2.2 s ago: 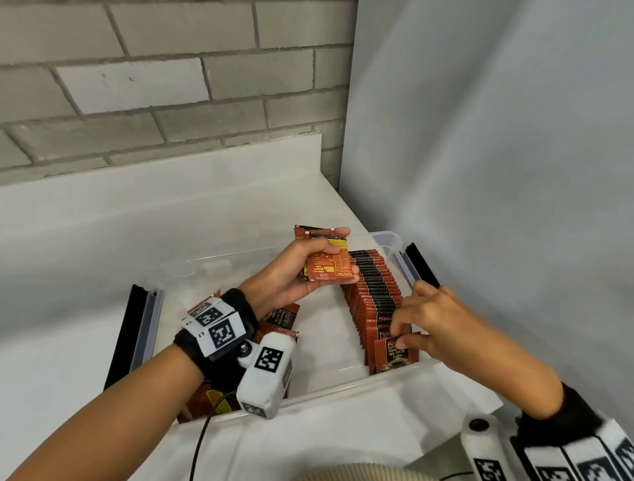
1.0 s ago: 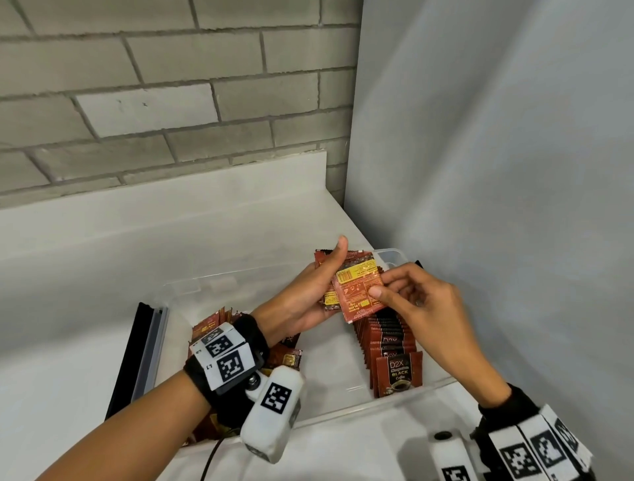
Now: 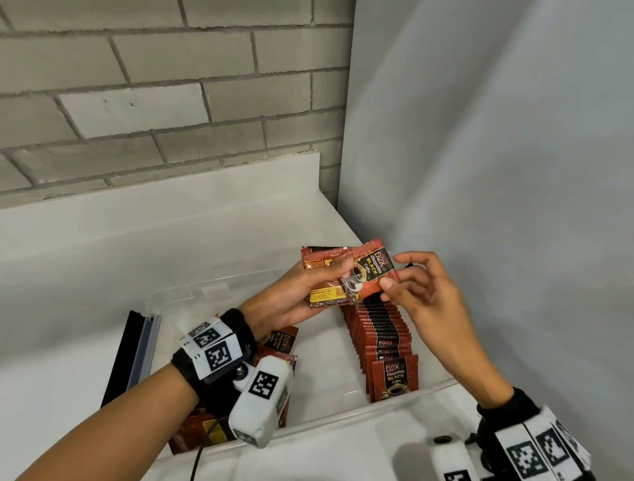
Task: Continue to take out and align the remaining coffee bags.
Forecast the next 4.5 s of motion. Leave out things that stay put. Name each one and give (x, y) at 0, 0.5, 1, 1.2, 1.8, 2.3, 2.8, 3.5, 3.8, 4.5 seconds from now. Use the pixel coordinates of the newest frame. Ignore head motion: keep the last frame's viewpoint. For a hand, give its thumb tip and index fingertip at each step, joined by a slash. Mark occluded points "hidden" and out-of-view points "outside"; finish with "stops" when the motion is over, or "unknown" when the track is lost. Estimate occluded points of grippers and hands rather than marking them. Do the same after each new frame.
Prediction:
small stack of red coffee sachets: (325, 275) (318, 270) (323, 272) (329, 263) (323, 252) (324, 247) (329, 250) (321, 243) stops
red coffee sachet: (366, 270) (375, 335) (395, 378) stops
red coffee sachet: hidden hidden hidden hidden hidden (343, 263) (349, 278) (364, 249) (368, 247) (400, 364)
left hand: (351, 266)/(366, 260) (333, 241)/(344, 254) (336, 244)/(350, 255) (341, 235)/(357, 248) (337, 223)/(351, 243) (350, 240)/(359, 241) (360, 247)/(367, 258) (345, 235)/(356, 233) (332, 216)/(352, 232) (333, 238)/(345, 231)
right hand: (382, 280)/(393, 261) (395, 334)/(390, 321) (402, 370)/(399, 359) (407, 378)/(403, 364) (371, 340)/(379, 326) (349, 286)/(363, 272) (372, 274)/(364, 262) (358, 273)/(358, 257) (369, 272)/(373, 265) (411, 367)/(408, 362)

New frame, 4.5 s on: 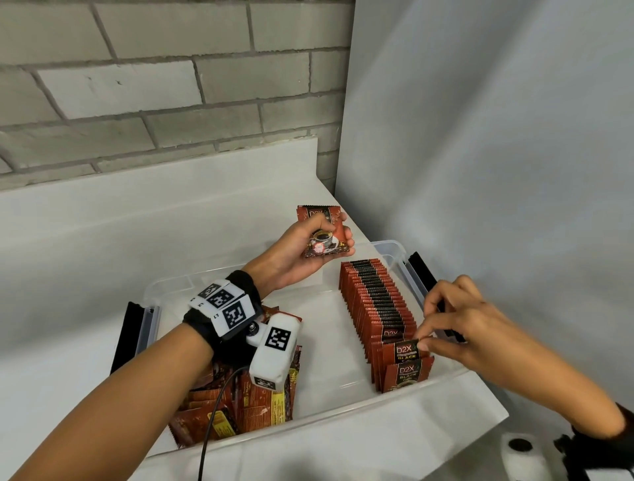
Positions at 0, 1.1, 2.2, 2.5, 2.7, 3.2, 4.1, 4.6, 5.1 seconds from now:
small stack of red coffee sachets: (323, 230) (335, 239) (349, 236) (357, 244) (366, 262) (410, 359) (431, 370) (422, 372) (423, 370)
red coffee sachet: hidden (349, 242) (417, 377) (423, 377) (423, 377) hidden hidden hidden hidden
left hand: (336, 227)/(349, 219) (364, 254)/(368, 234) (357, 239)/(364, 228) (353, 249)/(367, 242) (360, 267)/(383, 262) (356, 252)/(361, 251) (401, 301)/(420, 346) (399, 304)/(421, 343) (400, 309)/(425, 352)
right hand: (417, 356)/(414, 351) (370, 235)/(375, 223) (414, 366)/(411, 366) (405, 317)/(396, 318) (410, 261)/(400, 252) (429, 348)/(424, 343) (440, 363)/(431, 366) (429, 369)/(421, 367) (437, 375)/(449, 362)

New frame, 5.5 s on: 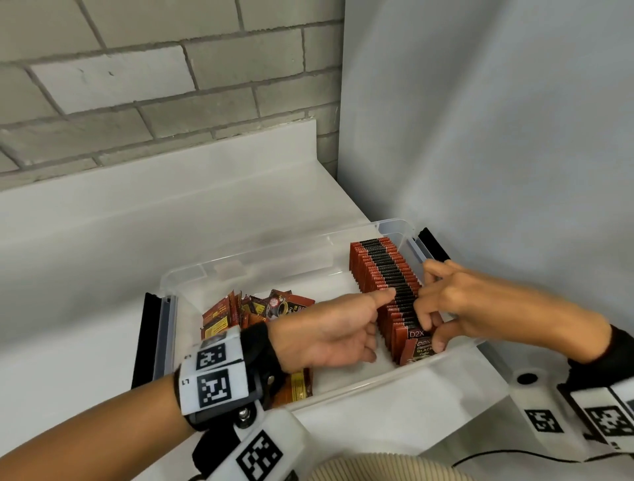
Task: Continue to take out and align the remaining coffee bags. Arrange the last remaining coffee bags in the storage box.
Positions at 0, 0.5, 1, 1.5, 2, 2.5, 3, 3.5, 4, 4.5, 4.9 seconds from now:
handful of red coffee sachets: hidden (258, 347) (257, 351) (258, 353) (265, 247) (286, 182) (283, 183) (273, 178) (264, 170) (277, 178) (275, 181)
left hand: (397, 295)/(393, 323) (237, 315)/(273, 304) (213, 332)/(243, 312) (218, 340)/(232, 328) (230, 237)/(245, 233) (278, 173)/(263, 149) (259, 161)/(301, 169) (276, 175)/(273, 147) (268, 168)/(269, 146) (266, 164)/(276, 157) (268, 167)/(278, 159)
right hand: (426, 354)/(435, 336) (305, 361)/(296, 329) (283, 386)/(287, 356) (282, 365)/(277, 336) (310, 240)/(298, 229) (284, 168)/(286, 158) (281, 176)/(279, 156) (303, 170)/(313, 149) (296, 178)/(302, 171) (299, 186)/(306, 159) (292, 189)/(295, 172)

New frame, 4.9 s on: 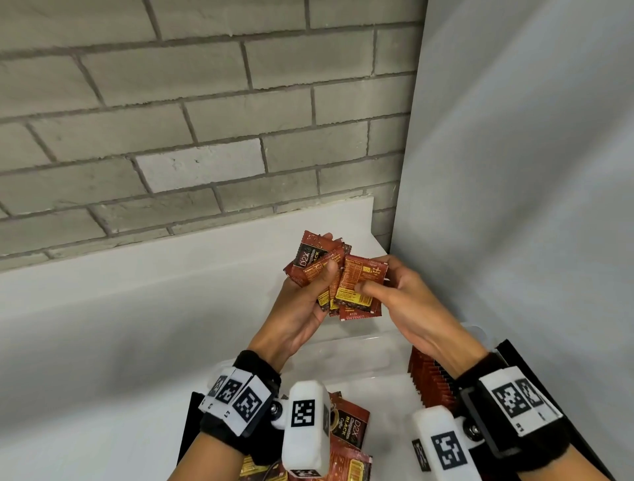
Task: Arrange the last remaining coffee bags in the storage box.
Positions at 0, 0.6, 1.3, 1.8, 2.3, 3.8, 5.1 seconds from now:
handful of red coffee sachets: (337, 275) (337, 271) (346, 281) (353, 271) (344, 285) (352, 294) (327, 283)
left hand: (332, 262)/(341, 250) (317, 252)/(328, 246) (329, 254)/(347, 252) (319, 242)/(350, 241) (356, 287)/(370, 275) (367, 278)/(369, 285) (330, 256)/(349, 248)
right hand: (353, 282)/(357, 263) (362, 278)/(366, 259) (358, 280)/(356, 266) (360, 268)/(352, 262) (349, 278)/(337, 264) (324, 328)/(334, 266) (368, 257)/(365, 247)

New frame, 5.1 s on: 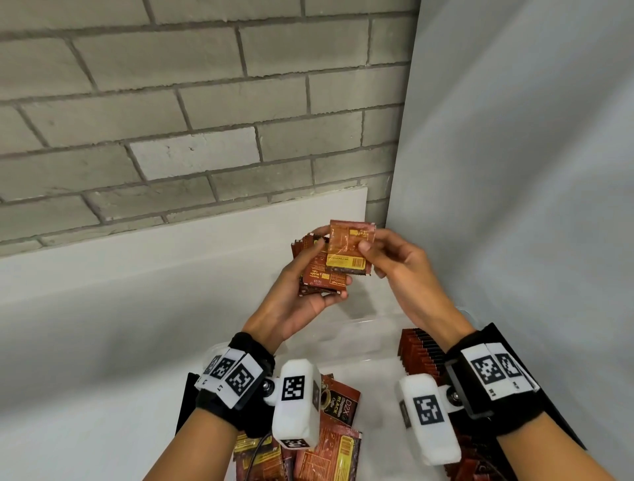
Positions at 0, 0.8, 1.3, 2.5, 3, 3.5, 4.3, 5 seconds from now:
handful of red coffee sachets: (320, 268) (304, 255) (309, 260) (321, 265) (326, 266) (325, 270) (321, 265) (319, 264)
red coffee sachet: (351, 247) (338, 253) (360, 258) (373, 364) stops
red coffee sachet: hidden hidden hidden hidden (338, 266) (356, 244) (352, 259) (374, 333)
left hand: (324, 242)/(342, 234) (330, 256)/(315, 228) (322, 244)/(316, 236) (333, 260)/(329, 239) (342, 266)/(334, 236) (338, 245)/(353, 241) (345, 277)/(339, 237) (329, 250)/(331, 239)
right hand: (361, 243)/(357, 233) (344, 266)/(340, 266) (376, 262)/(374, 255) (381, 340)/(373, 336) (378, 307)/(376, 305) (377, 260)/(379, 253) (378, 261)/(382, 250) (392, 318)/(385, 316)

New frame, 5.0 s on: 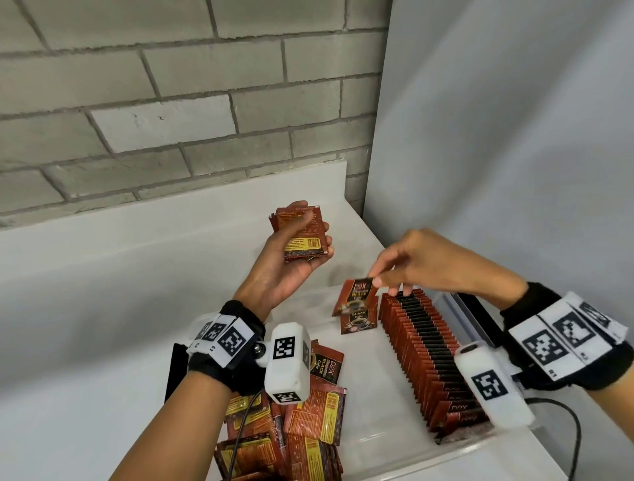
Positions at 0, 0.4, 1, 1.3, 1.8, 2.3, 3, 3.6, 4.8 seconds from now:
handful of red coffee sachets: (301, 233) (301, 233) (302, 233) (304, 234) (310, 239) (313, 244) (299, 231) (307, 235) (311, 238)
red coffee sachet: (356, 296) (361, 323) stops
red coffee sachet: hidden hidden hidden hidden (323, 239) (338, 241) (338, 242) (348, 254) (363, 324)
left hand: (311, 218)/(312, 208) (312, 224)/(313, 208) (311, 230)/(313, 208) (317, 229)/(316, 206) (332, 243)/(326, 208) (331, 227)/(337, 219) (326, 239)/(327, 214) (325, 220)/(335, 218) (319, 232)/(321, 210)
right hand: (373, 282)/(366, 280) (371, 308)/(366, 307) (372, 308)/(369, 305) (373, 305)/(370, 302) (338, 259)/(340, 248) (348, 241)/(347, 235) (343, 264)/(346, 263) (367, 259)/(365, 251) (368, 311)/(367, 308)

